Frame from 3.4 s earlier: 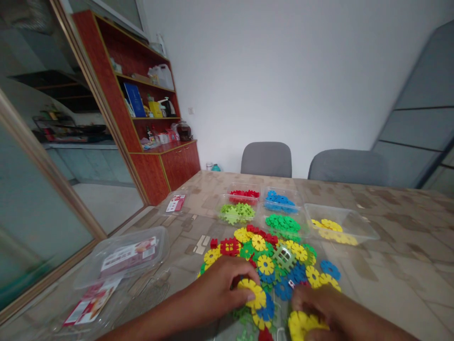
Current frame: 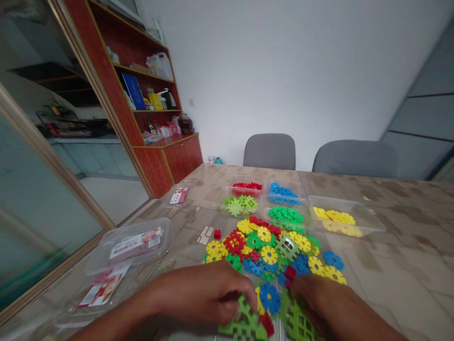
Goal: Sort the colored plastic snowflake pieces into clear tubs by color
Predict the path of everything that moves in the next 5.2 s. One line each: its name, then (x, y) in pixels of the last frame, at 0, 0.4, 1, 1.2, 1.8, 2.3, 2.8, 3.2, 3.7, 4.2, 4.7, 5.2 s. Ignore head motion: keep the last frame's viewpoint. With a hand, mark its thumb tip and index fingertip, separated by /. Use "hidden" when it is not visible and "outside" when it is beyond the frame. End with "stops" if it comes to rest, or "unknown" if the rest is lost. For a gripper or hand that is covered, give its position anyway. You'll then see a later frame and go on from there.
light green lattice piece: (297, 318) (295, 314) (304, 297) (296, 262) (242, 191) (236, 201) (238, 204) (241, 206) (241, 206) hidden hidden hidden
light green arched lattice piece: (243, 322) (249, 330) (241, 309) (238, 302) (230, 281) (227, 245) (223, 205) (233, 194) (231, 187) (232, 202) (240, 204) (239, 204)
left hand: (226, 308)/(258, 318) outside/(266, 337) (251, 324)/(251, 319) (246, 321)/(248, 317) (221, 313)/(231, 275) (221, 265)/(229, 242) (220, 215)/(221, 205) (231, 202)/(233, 191) (226, 196)/(227, 189) (226, 200)/(232, 194) (234, 201)/(238, 200) (235, 196)/(241, 197)
right hand: (306, 305)/(293, 307) (317, 334)/(284, 283) (310, 301)/(305, 296) (300, 264)/(302, 265) (241, 194)/(243, 189) (238, 202)/(238, 196) (238, 199)/(239, 196) (235, 189)/(236, 187) (234, 186)/(235, 182) (232, 194)/(233, 190) (259, 187)/(258, 188) (286, 209)/(280, 212)

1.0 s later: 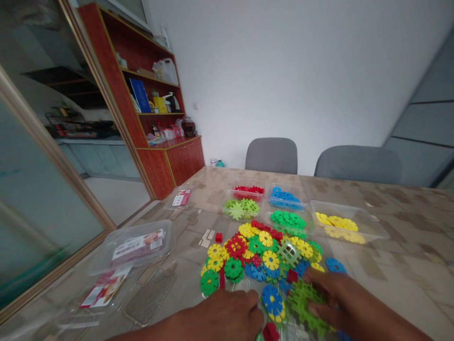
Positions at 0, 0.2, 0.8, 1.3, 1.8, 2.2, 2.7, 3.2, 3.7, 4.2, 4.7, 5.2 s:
light green lattice piece: (306, 304) (298, 267) (244, 194) (238, 205) (240, 208) (242, 210) (242, 210) hidden hidden hidden hidden hidden
light green arched lattice piece: (242, 315) (240, 307) (232, 286) (229, 249) (225, 208) (235, 198) (233, 191) (233, 206) (242, 208) stops
red square lattice piece: hidden hidden hidden hidden hidden hidden hidden hidden (236, 247) (236, 247) (241, 258) (246, 271)
left hand: (252, 331)/(252, 326) (247, 327)/(249, 324) (222, 319)/(232, 279) (222, 269)/(230, 246) (222, 218)/(223, 208) (233, 206)/(235, 194) (227, 200)/(229, 193) (228, 203)/(234, 198) (236, 204)/(239, 204) (237, 199)/(243, 201) (238, 281)/(251, 249) (250, 291)/(260, 269)
right hand: (312, 309)/(307, 303) (302, 270)/(304, 271) (243, 198)/(245, 193) (240, 206)/(239, 200) (240, 202)/(240, 200) (237, 192)/(238, 190) (236, 189)/(237, 186) (234, 197)/(235, 194) (261, 191)/(260, 192) (288, 214)/(282, 217) (330, 312)/(312, 293) (299, 287)/(282, 269)

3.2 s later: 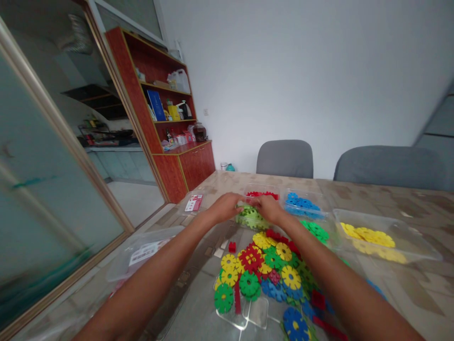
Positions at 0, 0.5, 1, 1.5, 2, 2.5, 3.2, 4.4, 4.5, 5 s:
light green arched lattice piece: (248, 213) (257, 216) stops
light green window piece: (312, 270) (312, 270) (312, 270) (312, 270) (306, 266) (298, 286) (298, 286) hidden hidden hidden
red square lattice piece: hidden (251, 258) (251, 258) (257, 271) (264, 287) (260, 269) (255, 273) (260, 287) (258, 282) (259, 282)
left hand: (241, 210)/(247, 204) (249, 211)/(253, 211) (251, 206)/(257, 208) (255, 299)/(268, 263) (270, 313)/(280, 287) (270, 291)/(273, 259) (224, 320)/(248, 280) (249, 306)/(265, 284) (246, 302)/(265, 282) (245, 296)/(265, 266)
right hand: (247, 204)/(248, 200) (276, 197)/(275, 199) (311, 225)/(303, 228) outside/(343, 320) (327, 311)/(304, 288) (342, 294)/(321, 273) outside/(346, 325) (279, 319)/(274, 321) (279, 313)/(273, 308) (285, 290)/(287, 309)

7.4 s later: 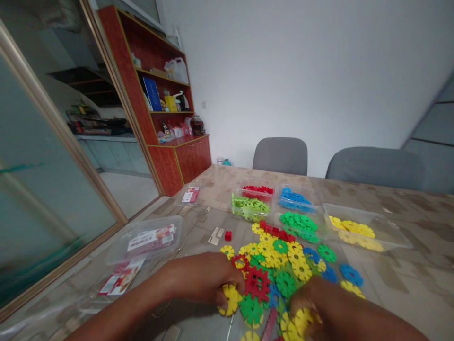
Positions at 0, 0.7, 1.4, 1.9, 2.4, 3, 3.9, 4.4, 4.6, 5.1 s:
bunch of yellow snowflake pieces: (230, 297) (238, 290) (234, 323) (248, 336) (255, 314) (343, 212) (337, 222) (337, 222) (337, 222) hidden
bunch of yellow snowflake pieces: (297, 324) (294, 323) hidden hidden hidden (357, 229) stops
blue snowflake piece: hidden hidden hidden hidden hidden hidden hidden (384, 225) (380, 259) hidden
left hand: (221, 314)/(243, 304) (229, 310)/(252, 282) (228, 332)/(240, 320) outside (247, 325)/(260, 311) (344, 216)/(340, 208) (329, 210)/(335, 205) (291, 236)/(300, 237) outside outside/(294, 335)
right hand: (318, 330)/(293, 315) (308, 339)/(283, 321) unknown

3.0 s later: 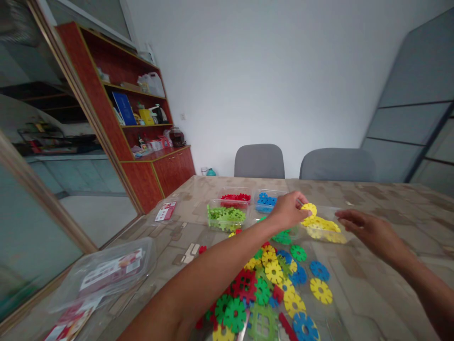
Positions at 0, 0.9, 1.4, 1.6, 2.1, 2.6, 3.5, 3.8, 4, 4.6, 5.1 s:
bunch of yellow snowflake pieces: (309, 211) (307, 221) (307, 221) (307, 221) hidden hidden hidden hidden hidden hidden hidden
blue snowflake piece: hidden hidden (343, 218) (338, 252) hidden hidden hidden hidden hidden hidden hidden
bunch of blue snowflake pieces: hidden hidden hidden hidden hidden hidden (298, 283) (294, 288) (301, 288) (314, 295) (330, 308)
left hand: (309, 215)/(306, 207) (298, 210)/(303, 205) (259, 243)/(267, 242) outside outside (289, 335)/(285, 333) outside outside outside outside outside
right hand: (341, 220)/(335, 219) (307, 221)/(308, 220) (327, 209)/(333, 214) (320, 238)/(323, 243) (333, 337)/(325, 331) (328, 316)/(318, 310) (288, 285)/(287, 280) (291, 286)/(290, 284) (294, 273)/(298, 280) (324, 307)/(307, 291) (332, 318)/(322, 303)

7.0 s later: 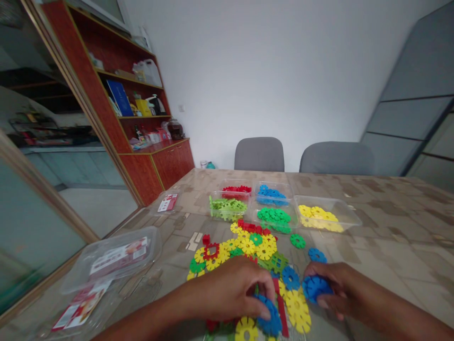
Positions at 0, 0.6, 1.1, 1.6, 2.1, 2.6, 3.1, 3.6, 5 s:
bunch of blue snowflake pieces: (268, 315) (264, 185) (266, 193) (266, 193) hidden hidden hidden hidden hidden
bunch of blue snowflake pieces: (317, 289) (293, 193) (278, 196) (278, 196) hidden hidden hidden hidden hidden
bunch of green snowflake pieces: (230, 290) (230, 290) (230, 290) (236, 294) (234, 297) (207, 278) (186, 299) (184, 305) (185, 295)
green snowflake pieces: hidden hidden (261, 278) (261, 278) (261, 276) (287, 258) (325, 260) (315, 263) (316, 271)
left hand: (270, 324)/(272, 311) (271, 173)/(269, 173) (266, 190)/(267, 188) (234, 301)/(232, 277) (233, 306)/(240, 289) (203, 277)/(220, 273) (169, 310)/(187, 292) (166, 322)/(182, 301) (176, 311)/(186, 289)
right hand: (314, 302)/(312, 301) (284, 194)/(286, 197) (303, 209)/(301, 211) (290, 283)/(283, 268) (269, 287)/(260, 278) (288, 249)/(296, 266) (324, 252)/(336, 264) (310, 256)/(303, 243) (330, 279)/(318, 265)

